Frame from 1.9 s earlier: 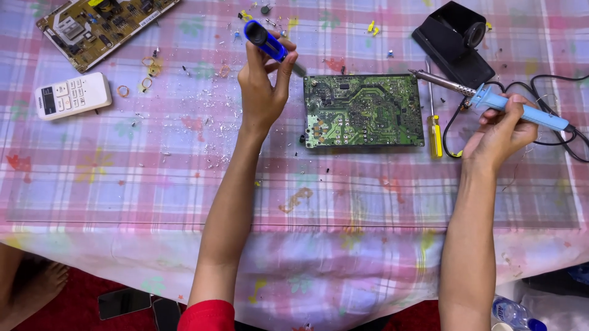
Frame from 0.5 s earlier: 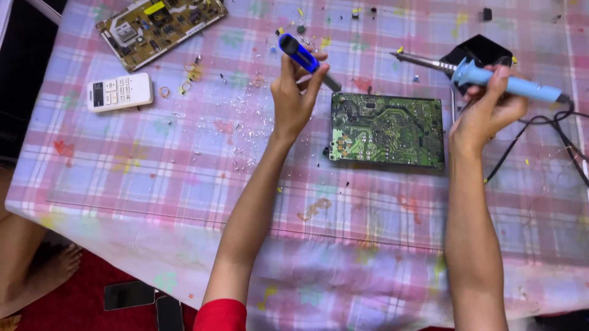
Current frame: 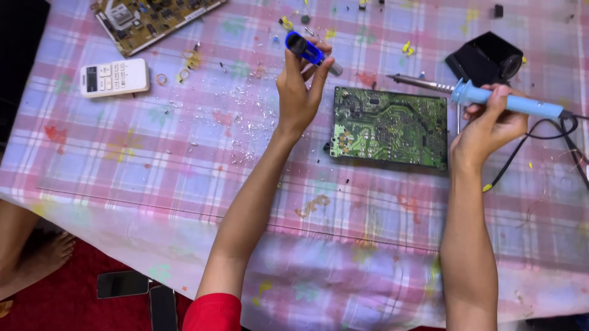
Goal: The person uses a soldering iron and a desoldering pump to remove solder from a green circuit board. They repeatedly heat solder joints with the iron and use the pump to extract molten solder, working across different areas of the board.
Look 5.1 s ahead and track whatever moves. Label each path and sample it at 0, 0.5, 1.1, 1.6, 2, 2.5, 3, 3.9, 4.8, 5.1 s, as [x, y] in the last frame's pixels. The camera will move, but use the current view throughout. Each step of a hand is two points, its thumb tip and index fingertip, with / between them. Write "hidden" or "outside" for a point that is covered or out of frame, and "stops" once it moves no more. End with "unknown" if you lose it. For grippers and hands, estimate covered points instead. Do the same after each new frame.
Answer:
blue desoldering pump: [314, 54] [312, 54] [319, 55] [317, 55] [314, 53] [308, 51] [321, 58] [307, 50] [315, 76] [306, 64]
light blue soldering iron: [471, 94] [466, 93] [466, 93] [466, 93] [465, 93] [455, 95] [439, 99] stops
left hand: [331, 63]/[317, 43] [328, 61]/[313, 43] [335, 65]/[322, 47] [333, 64]/[320, 48] [331, 62]/[316, 44] [322, 54]/[304, 38] [338, 65]/[322, 46] [321, 56]/[308, 40] [335, 77]/[317, 94] [309, 66]/[298, 63]
right hand: [503, 86]/[494, 93] [499, 87]/[488, 93] [500, 87]/[490, 95] [501, 87]/[491, 93] [499, 86]/[488, 94] [486, 86]/[480, 96] [465, 88]/[461, 96] [460, 89]/[459, 97] [465, 89]/[460, 96] [467, 88]/[461, 96]

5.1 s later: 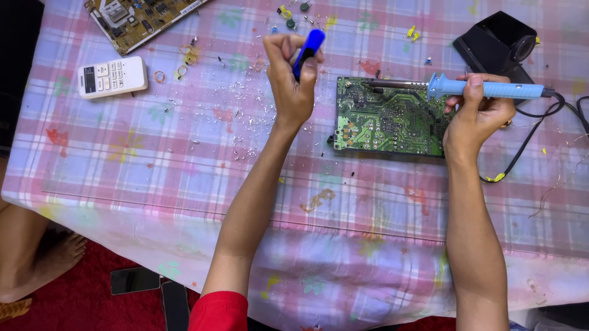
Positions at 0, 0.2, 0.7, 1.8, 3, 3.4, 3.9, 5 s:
blue desoldering pump: [306, 55] [300, 45] [324, 40] [322, 49] stops
light blue soldering iron: [446, 86] [446, 86] [443, 87] [445, 85] [445, 85] [448, 85] [446, 85] [430, 96]
left hand: [310, 56]/[298, 54] [300, 55]/[288, 57] [343, 54]/[320, 23] [340, 60]/[321, 30] stops
right hand: [478, 75]/[471, 83] [477, 75]/[472, 83] [471, 75]/[466, 84] [472, 70]/[470, 79] [474, 71]/[469, 79] [477, 71]/[471, 80] [474, 72]/[469, 81] [448, 89]/[447, 96]

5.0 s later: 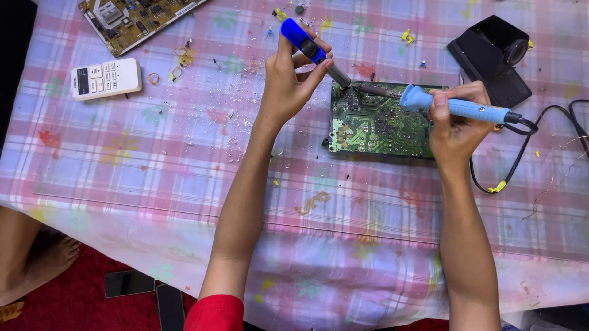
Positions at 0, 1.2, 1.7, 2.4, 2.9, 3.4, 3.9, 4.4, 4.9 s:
blue desoldering pump: [315, 52] [313, 52] [312, 50] [299, 45] [311, 49] [308, 47] [309, 47] [310, 49] [302, 46]
light blue soldering iron: [424, 99] [425, 97] [429, 93] [433, 96] [444, 92] [434, 95] [434, 94] [438, 94] [434, 95]
left hand: [332, 61]/[314, 37] [331, 60]/[313, 37] [329, 57]/[312, 36] [310, 43]/[298, 30] [323, 52]/[313, 38] [322, 49]/[311, 39] [322, 51]/[311, 36] [323, 52]/[312, 38] [314, 44]/[304, 33]
right hand: [441, 93]/[441, 99] [441, 89]/[443, 97] [450, 83]/[452, 90] [459, 84]/[459, 93] [472, 84]/[468, 94] [459, 85]/[459, 95] [460, 85]/[459, 93] [465, 83]/[462, 93] [456, 84]/[457, 92]

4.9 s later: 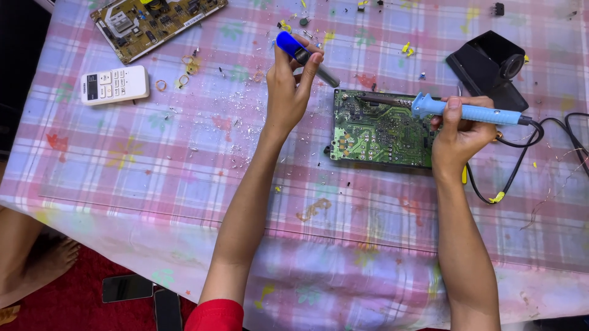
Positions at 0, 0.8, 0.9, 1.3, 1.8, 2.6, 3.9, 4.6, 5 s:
blue desoldering pump: [306, 59] [304, 58] [304, 58] [309, 61] [304, 59] [302, 59] [317, 64] [332, 71] [288, 55]
light blue soldering iron: [433, 107] [432, 108] [432, 107] [420, 114] [415, 98] [392, 55] [438, 93] [462, 90] [453, 91]
left hand: [318, 57]/[308, 46] [324, 62]/[304, 46] [325, 64]/[304, 43] [326, 63]/[310, 45] [323, 62]/[305, 45] [319, 63]/[300, 41] [334, 73]/[317, 49] [349, 80]/[339, 64] [303, 52]/[284, 38]
right hand: [454, 97]/[455, 105] [454, 97]/[455, 106] [454, 98]/[455, 106] [435, 110]/[434, 115] [426, 86]/[430, 99] [386, 38]/[396, 41] [457, 77]/[456, 86] [489, 77]/[486, 87] [481, 79]/[480, 89]

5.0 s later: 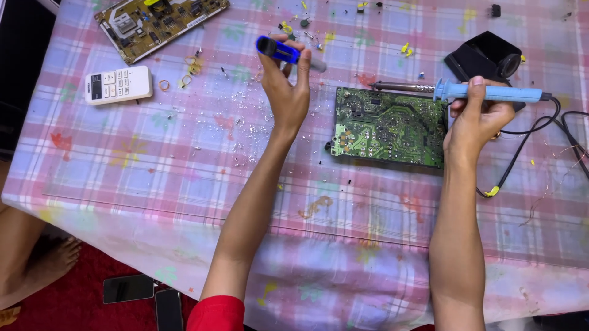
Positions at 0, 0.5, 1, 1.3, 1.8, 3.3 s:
blue desoldering pump: [290, 54] [301, 60] [312, 71] [310, 66] [315, 70] [312, 70]
light blue soldering iron: [452, 90] [448, 91] [462, 89] [472, 87] [512, 98] [501, 101]
left hand: [305, 52]/[287, 38] [324, 63]/[311, 67] [317, 71]/[303, 69] [309, 71]/[296, 79] [330, 67]/[324, 62] [327, 68]/[322, 61]
right hand: [479, 77]/[478, 88] [474, 78]/[473, 88] [490, 77]/[485, 86] [502, 77]/[496, 86] [543, 84]/[535, 90] [518, 91]/[512, 100]

